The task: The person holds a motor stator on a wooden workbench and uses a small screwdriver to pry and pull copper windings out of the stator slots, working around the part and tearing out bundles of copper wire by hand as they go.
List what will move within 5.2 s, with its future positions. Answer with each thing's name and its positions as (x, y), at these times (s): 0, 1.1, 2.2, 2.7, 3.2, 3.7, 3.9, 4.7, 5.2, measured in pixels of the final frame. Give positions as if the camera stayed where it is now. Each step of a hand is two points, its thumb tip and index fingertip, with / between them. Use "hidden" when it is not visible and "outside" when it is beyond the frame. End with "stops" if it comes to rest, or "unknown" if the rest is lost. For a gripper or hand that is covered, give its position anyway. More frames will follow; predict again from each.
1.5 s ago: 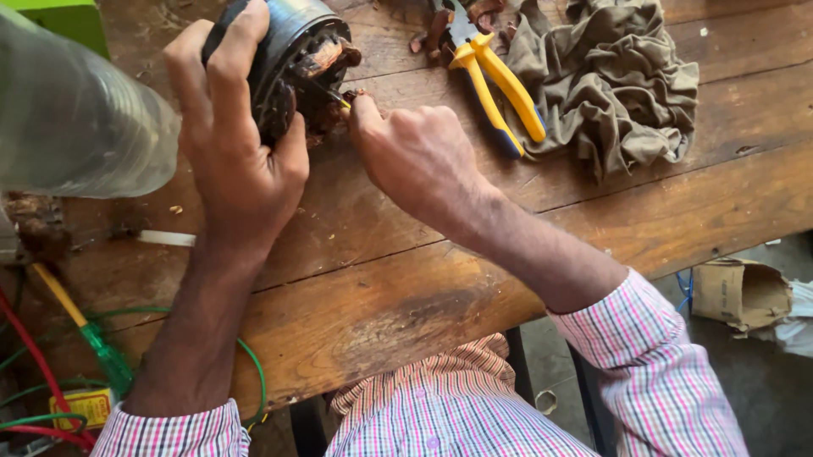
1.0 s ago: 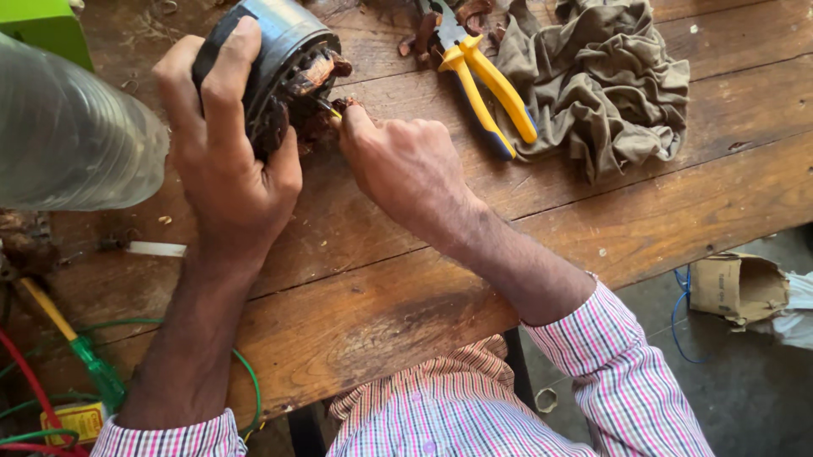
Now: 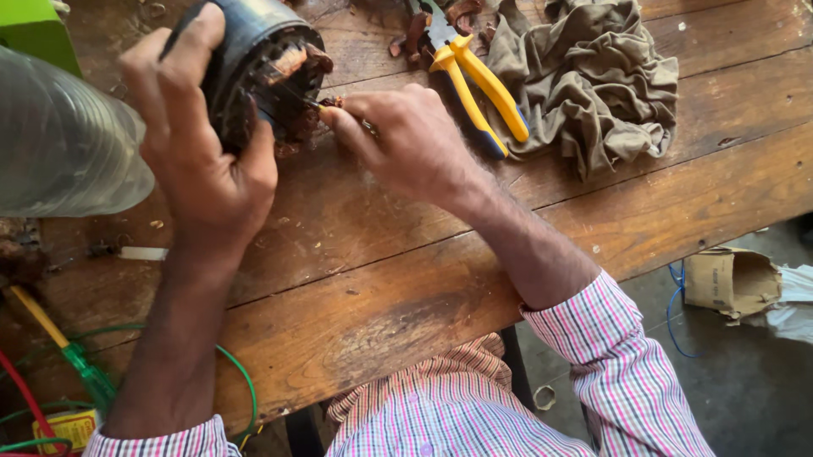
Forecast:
round metal motor stator with copper windings: (258, 70) (259, 75) (259, 77) (263, 70) (245, 58) (241, 55) (236, 52) (258, 63) (260, 63)
small yellow screwdriver: (325, 112) (346, 130) (347, 132) (352, 126) (319, 99) (317, 91) (316, 81) (370, 123) (457, 223)
left hand: (245, 123)/(214, 47) (255, 133)/(224, 60) (252, 127)/(222, 64) (261, 126)/(216, 46) (237, 96)/(154, 16) (239, 96)/(149, 15) (233, 92)/(132, 14) (261, 108)/(195, 21) (263, 118)/(205, 25)
right hand: (330, 114)/(353, 132) (325, 122)/(345, 130) (323, 123)/(348, 131) (339, 132)/(346, 113) (324, 105)/(338, 122) (317, 97)/(362, 127) (328, 81)/(366, 99) (415, 143)/(404, 155) (490, 272)/(498, 263)

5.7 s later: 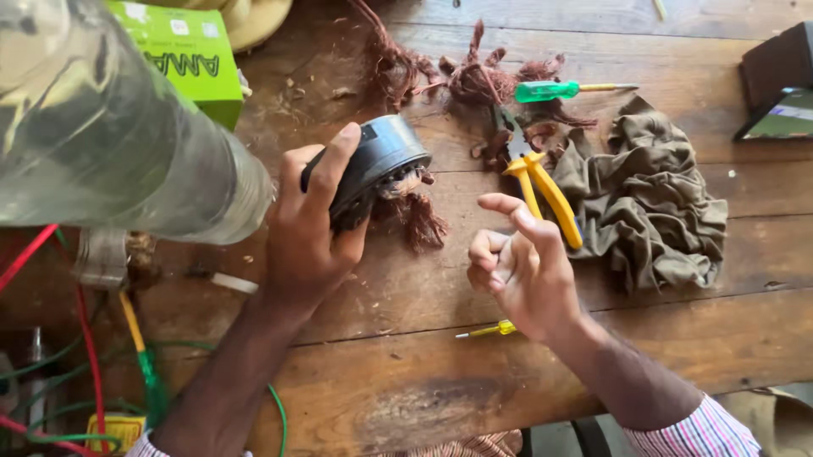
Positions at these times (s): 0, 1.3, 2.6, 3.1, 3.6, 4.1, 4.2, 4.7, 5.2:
round metal motor stator with copper windings: (377, 165) (378, 166) (377, 171) (359, 159) (374, 160) (370, 173) (367, 172) (374, 186) (381, 174)
small yellow screwdriver: (495, 329) (495, 329) (495, 329) (495, 329) (495, 329) (472, 348) (474, 356) (487, 312) outside
left hand: (362, 205)/(353, 133) (409, 203)/(380, 146) (405, 229)/(396, 173) (386, 232)/(385, 190) (399, 232)/(382, 220) (353, 197)/(327, 163) (350, 187)/(318, 152) (390, 207)/(372, 162) (375, 220)/(374, 154)
right hand: (525, 210)/(485, 204) (442, 225)/(447, 208) (403, 232)/(406, 218) (421, 214)/(428, 210) (452, 231)/(468, 228) (482, 346)/(486, 311) (480, 357)/(483, 312) (471, 292)/(469, 276) (508, 453)/(518, 424)

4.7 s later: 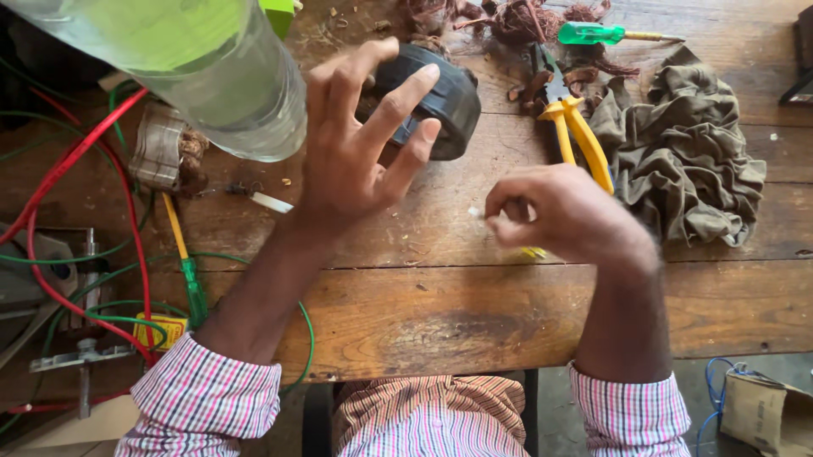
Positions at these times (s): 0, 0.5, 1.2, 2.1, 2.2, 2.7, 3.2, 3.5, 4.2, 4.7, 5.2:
round metal motor stator with copper windings: (420, 102) (423, 101) (421, 102) (422, 97) (422, 98) (422, 97) (422, 97) (422, 98) (421, 98) (415, 110) (416, 118)
small yellow screwdriver: (518, 241) (553, 352) (491, 397) (391, 146) (391, 147) (392, 148) (431, 188) (428, 176) (525, 136) (540, 167) (452, 223)
left hand: (432, 127)/(423, 71) (410, 154)/(423, 69) (407, 155)/(418, 72) (397, 136)/(425, 62) (394, 136)/(425, 64) (402, 130)/(419, 69) (401, 133)/(413, 69) (416, 142)/(412, 69) (424, 142)/(403, 64) (379, 129)/(353, 65) (383, 95)/(377, 55)
right hand: (499, 232)/(498, 218) (535, 357)/(545, 336) (457, 374)/(455, 355) (410, 189)/(397, 152) (413, 190)/(397, 151) (412, 183)/(394, 150) (412, 181)/(399, 153) (412, 178)/(407, 147) (493, 121)/(493, 116) (480, 156)/(477, 153) (411, 229)/(414, 212)

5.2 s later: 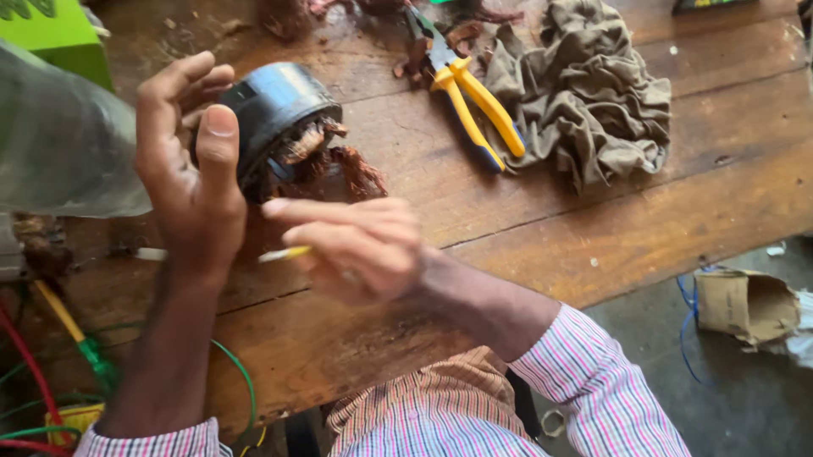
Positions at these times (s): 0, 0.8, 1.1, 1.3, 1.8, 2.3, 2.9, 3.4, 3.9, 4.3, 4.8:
round metal motor stator with copper windings: (273, 127) (287, 109) (286, 110) (286, 109) (287, 107) (281, 103) (278, 99) (269, 85) (250, 91) (259, 105) (257, 105)
small yellow screwdriver: (302, 251) (412, 144) (388, 147) (369, 158) (351, 153) (359, 158) (336, 139) (332, 128) (355, 136) (372, 139) (356, 122)
left hand: (217, 113)/(207, 65) (330, 183)/(302, 111) (335, 175)/(309, 107) (333, 169)/(306, 105) (329, 167)/(306, 105) (316, 170)/(296, 92) (324, 160)/(297, 83) (329, 169)/(282, 49) (303, 111)/(209, 34) (274, 93)/(198, 39) (274, 107)/(197, 51)
right hand: (304, 247)/(300, 230) (387, 133)/(401, 124) (377, 147)/(377, 130) (369, 163)/(366, 148) (363, 168)/(353, 146) (345, 160)/(354, 157) (341, 153)/(352, 152) (336, 135)/(343, 136) (328, 135)/(346, 127) (347, 138)/(369, 127) (362, 130)/(377, 123)

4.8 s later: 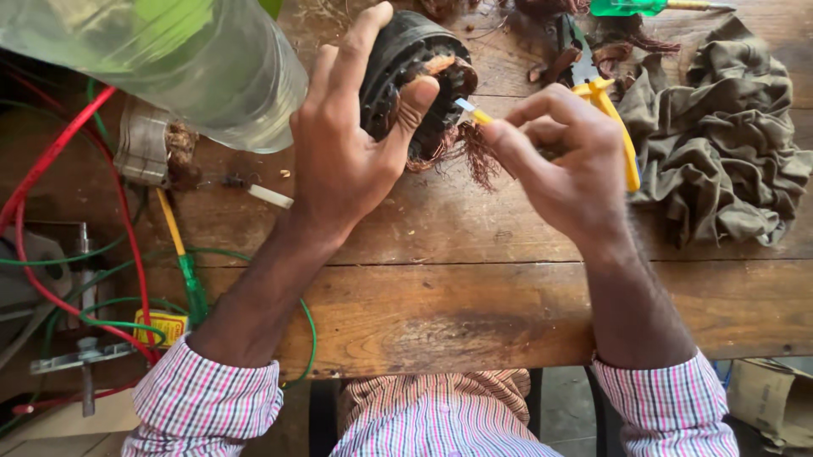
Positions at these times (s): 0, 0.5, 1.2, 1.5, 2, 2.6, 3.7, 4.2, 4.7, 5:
round metal motor stator with copper windings: (415, 84) (423, 92) (441, 120) (441, 121) (440, 121) (443, 119) (437, 115) (436, 114) (427, 102) (418, 94)
small yellow screwdriver: (486, 121) (503, 151) (506, 164) (507, 164) (509, 166) (473, 165) (519, 165) (503, 165) (474, 153) (469, 145)
left hand: (433, 90)/(379, 18) (444, 113)/(395, 29) (446, 140)/(423, 64) (443, 146)/(423, 64) (438, 147)/(421, 65) (445, 145)/(422, 66) (437, 161)/(421, 58) (440, 158)/(426, 52) (418, 135)/(405, 33) (404, 114)/(382, 21)
right hand: (492, 130)/(507, 126) (477, 150)/(497, 144) (480, 167)/(497, 161) (483, 173)/(507, 164) (486, 171)/(509, 170) (471, 181)/(492, 192) (491, 161)/(505, 156) (486, 171)/(496, 160) (476, 172)/(485, 159) (471, 171)/(474, 147)

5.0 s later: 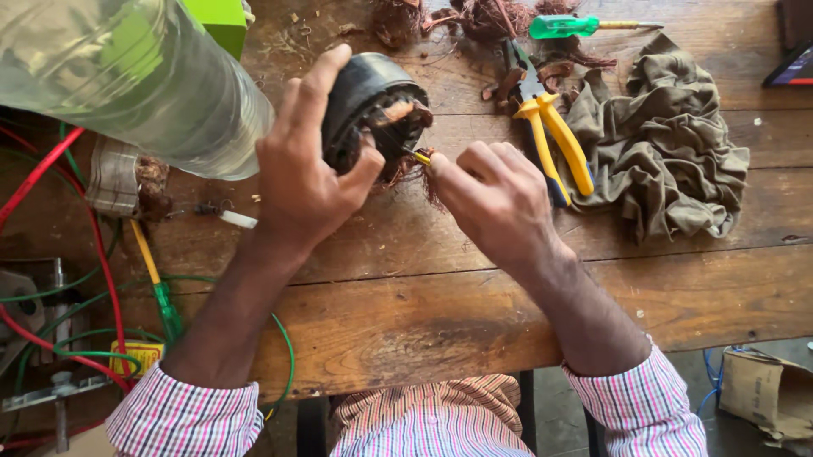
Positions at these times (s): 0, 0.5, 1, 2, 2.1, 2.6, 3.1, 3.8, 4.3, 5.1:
round metal motor stator with copper windings: (373, 117) (399, 118) (389, 115) (391, 127) (391, 127) (389, 128) (386, 128) (392, 147) (394, 142) (408, 141)
small yellow screwdriver: (428, 161) (422, 168) (424, 161) (495, 138) (492, 141) (482, 154) (476, 168) (513, 121) (532, 109) (429, 196)
left hand: (364, 136)/(333, 54) (408, 154)/(378, 62) (380, 140)/(364, 62) (392, 167)/(360, 83) (390, 165)/(358, 81) (373, 167)/(357, 82) (365, 151)/(360, 80) (408, 160)/(408, 96) (408, 148)/(353, 100) (404, 196)/(383, 87)
right hand: (433, 185)/(432, 162) (436, 198)/(429, 183) (433, 183)/(432, 160) (482, 136)/(492, 131) (481, 139)/(489, 133) (469, 155)/(480, 151) (465, 170)/(479, 166) (498, 115)/(512, 116) (529, 100)/(534, 95) (423, 195)/(429, 185)

